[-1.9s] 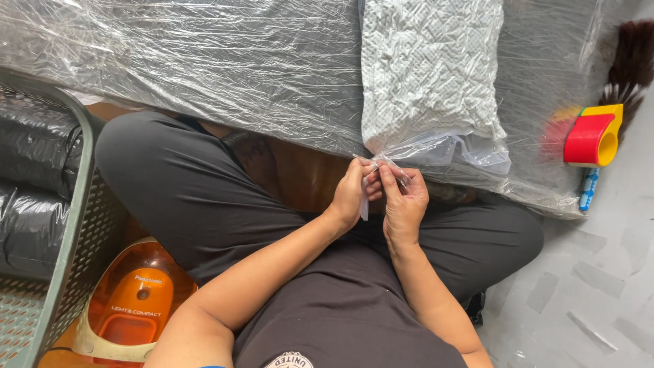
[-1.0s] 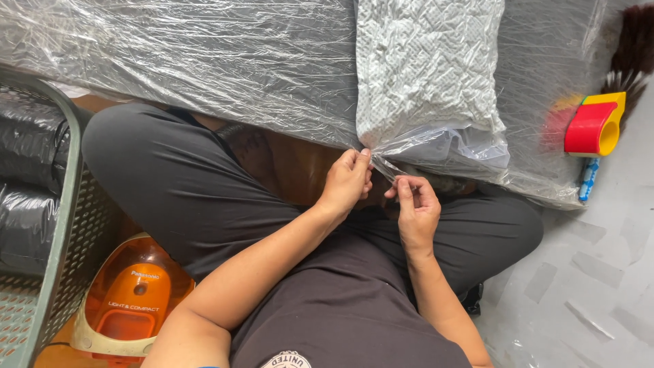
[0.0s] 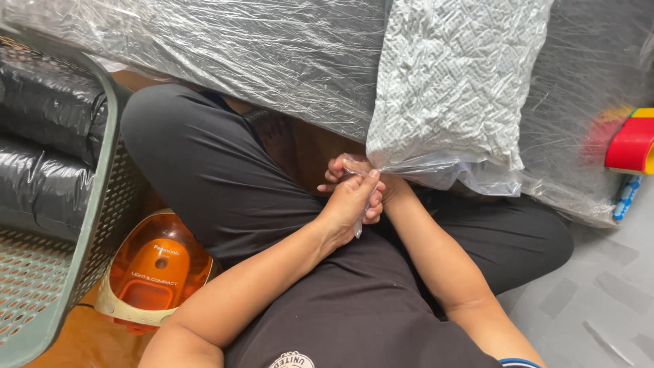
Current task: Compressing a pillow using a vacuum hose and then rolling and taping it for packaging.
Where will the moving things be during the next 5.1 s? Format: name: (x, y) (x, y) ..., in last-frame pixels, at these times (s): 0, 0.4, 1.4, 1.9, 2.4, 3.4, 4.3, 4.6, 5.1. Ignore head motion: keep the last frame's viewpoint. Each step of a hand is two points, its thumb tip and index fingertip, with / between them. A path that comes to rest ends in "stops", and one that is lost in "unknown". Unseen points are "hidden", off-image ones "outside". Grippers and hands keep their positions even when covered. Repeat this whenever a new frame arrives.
white pillow in clear plastic bag: (458, 61) (451, 50) (444, 71) (452, 74) (450, 64) (459, 66) (452, 78) stops
left hand: (375, 168)/(383, 187) (370, 168)/(375, 185) (376, 182)/(381, 186) (371, 177)/(374, 181) (366, 174)/(368, 181) (371, 185)/(370, 180) (370, 187)/(369, 185) (363, 182)/(366, 184) (363, 181)/(360, 181)
right hand: (349, 152)/(337, 154) (382, 205)/(391, 213) (401, 208)/(420, 188) (377, 189)/(374, 182) (346, 159)/(338, 156) (363, 174)/(383, 180) (392, 187)/(383, 189) (368, 181)/(361, 179) (360, 172)/(357, 153)

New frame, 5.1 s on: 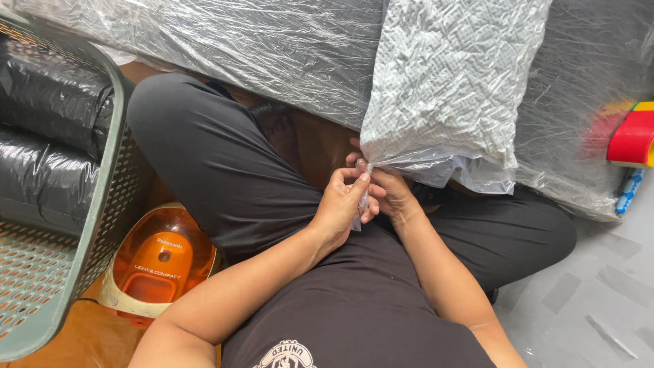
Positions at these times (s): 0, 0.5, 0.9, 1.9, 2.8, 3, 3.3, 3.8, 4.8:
white pillow in clear plastic bag: (454, 63) (455, 63) (459, 61) (487, 27) (504, 26) (511, 33) (504, 22) (495, 12) outside
left hand: (365, 173)/(361, 173) (361, 175)/(358, 170) (368, 182)/(374, 184) (364, 165)/(365, 172) (376, 169)/(373, 176) (394, 186)/(399, 156) (394, 151)/(433, 139) (389, 139)/(429, 113) (413, 66)/(449, 44)
right hand: (361, 163)/(358, 145) (380, 176)/(369, 172) (365, 167)/(363, 166) (370, 155)/(365, 173) (404, 186)/(399, 179) (410, 178)/(404, 171) (410, 168)/(415, 166) (394, 180)/(389, 160) (407, 180)/(405, 168)

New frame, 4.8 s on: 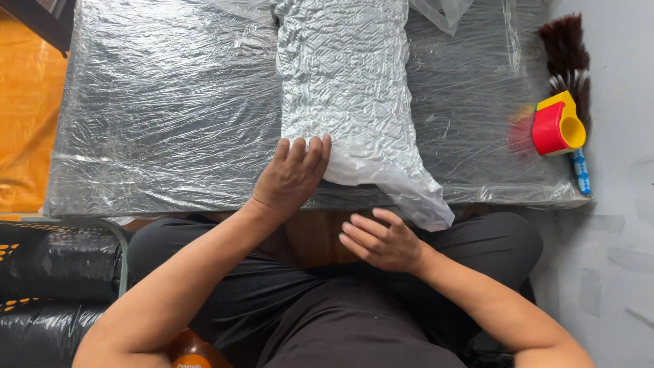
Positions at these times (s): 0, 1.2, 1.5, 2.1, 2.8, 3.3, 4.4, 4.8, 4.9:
white pillow in clear plastic bag: (347, 92) (347, 82) (349, 73) (350, 82) (350, 80) (347, 75) (349, 91) (353, 95) (353, 95)
left hand: (312, 158)/(327, 136) (334, 183)/(325, 125) (343, 138)/(309, 131) (345, 115)/(305, 132) (346, 116)/(310, 127) (336, 98)/(312, 100) (334, 152)/(322, 111) (339, 148)/(322, 120) (338, 146)/(322, 121)
right hand: (355, 236)/(344, 228) (392, 148)/(378, 134) (389, 135)/(375, 123) (386, 130)/(382, 126) (352, 167)/(349, 107) (349, 158)/(345, 108) (370, 146)/(360, 103) (373, 141)/(370, 108) (371, 137)/(374, 108)

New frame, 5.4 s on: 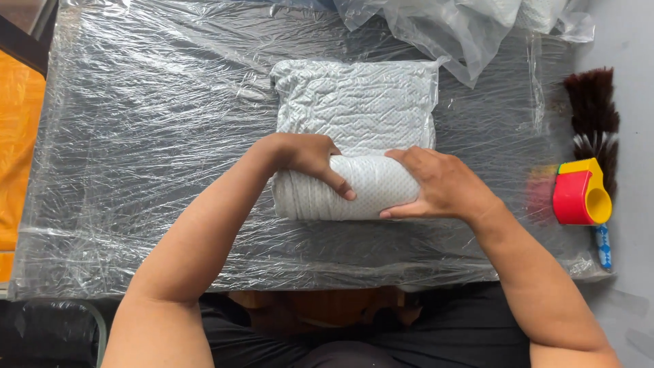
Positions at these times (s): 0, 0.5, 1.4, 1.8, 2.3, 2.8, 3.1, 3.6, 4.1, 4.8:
white pillow in clear plastic bag: (358, 155) (366, 149) (363, 136) (368, 120) (367, 87) (364, 87) (362, 101) (376, 143) (371, 151) (378, 158)
left hand: (350, 204)/(333, 182) (356, 183)/(352, 134) (363, 175)/(353, 126) (380, 139)/(358, 88) (375, 59)/(348, 42) (371, 37)/(344, 54) (375, 82)/(341, 54) (378, 197)/(353, 118) (373, 204)/(351, 140) (354, 213)/(357, 104)
right hand: (386, 216)/(388, 152) (392, 194)/(381, 152) (380, 185)/(385, 116) (394, 152)/(388, 94) (382, 72)/(383, 53) (379, 27)/(385, 38) (382, 57)/(388, 59) (372, 191)/(410, 116) (378, 197)/(396, 121) (381, 205)/(403, 134)

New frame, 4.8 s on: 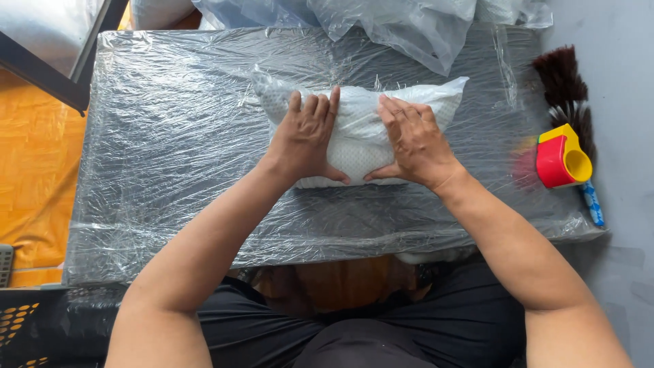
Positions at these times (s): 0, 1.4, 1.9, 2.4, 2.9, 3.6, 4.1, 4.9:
white pillow in clear plastic bag: (360, 133) (379, 124) (380, 121) (383, 119) (384, 120) (383, 118) (384, 115) (377, 125)
red and yellow tape dispenser: (563, 157) (563, 157) (563, 157) (563, 157) (563, 157) (560, 133) (573, 134) (527, 68)
left hand: (344, 188)/(335, 87) (363, 171)/(380, 110) (362, 171)/(380, 109) (370, 166)/(377, 111) (367, 154)/(385, 114) (362, 143)/(384, 116) (349, 145)/(386, 115) (341, 145)/(385, 118)
right hand: (368, 178)/(378, 107) (385, 162)/(411, 113) (389, 158)/(410, 117) (395, 161)/(429, 116) (406, 159)/(443, 116) (533, 140)/(580, 132) (595, 133)/(592, 138) (596, 27)/(572, 35)

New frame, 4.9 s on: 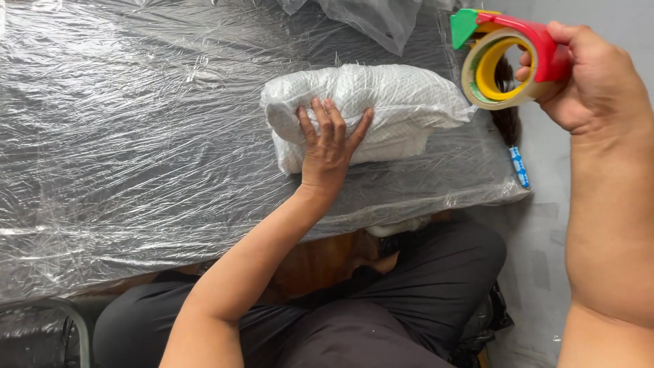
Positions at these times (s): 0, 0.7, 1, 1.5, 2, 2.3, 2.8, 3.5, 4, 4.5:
white pillow in clear plastic bag: (360, 114) (351, 117) (354, 117) (363, 110) (356, 99) (363, 111) (362, 114) stops
red and yellow tape dispenser: (509, 61) (395, 98) (397, 102) (394, 144) (458, 222) (486, 216) (479, 202) (435, 126) (385, 110) (388, 114)
left hand: (320, 136)/(369, 108) (329, 136)/(370, 107) (336, 130)/(350, 98) (335, 111)/(345, 80) (332, 124)/(343, 89) (332, 134)/(353, 109) (345, 139)/(358, 120) (344, 142)/(363, 127) (349, 144)/(363, 125) (348, 138)/(357, 114)
right hand: (563, 28)/(539, 34) (413, 75)/(407, 86) (415, 77)/(406, 88) (411, 144)/(404, 145) (501, 225)/(481, 225) (527, 215)/(506, 204) (515, 198)/(508, 212) (489, 119)/(459, 113) (393, 95)/(384, 98) (391, 112)/(403, 107)

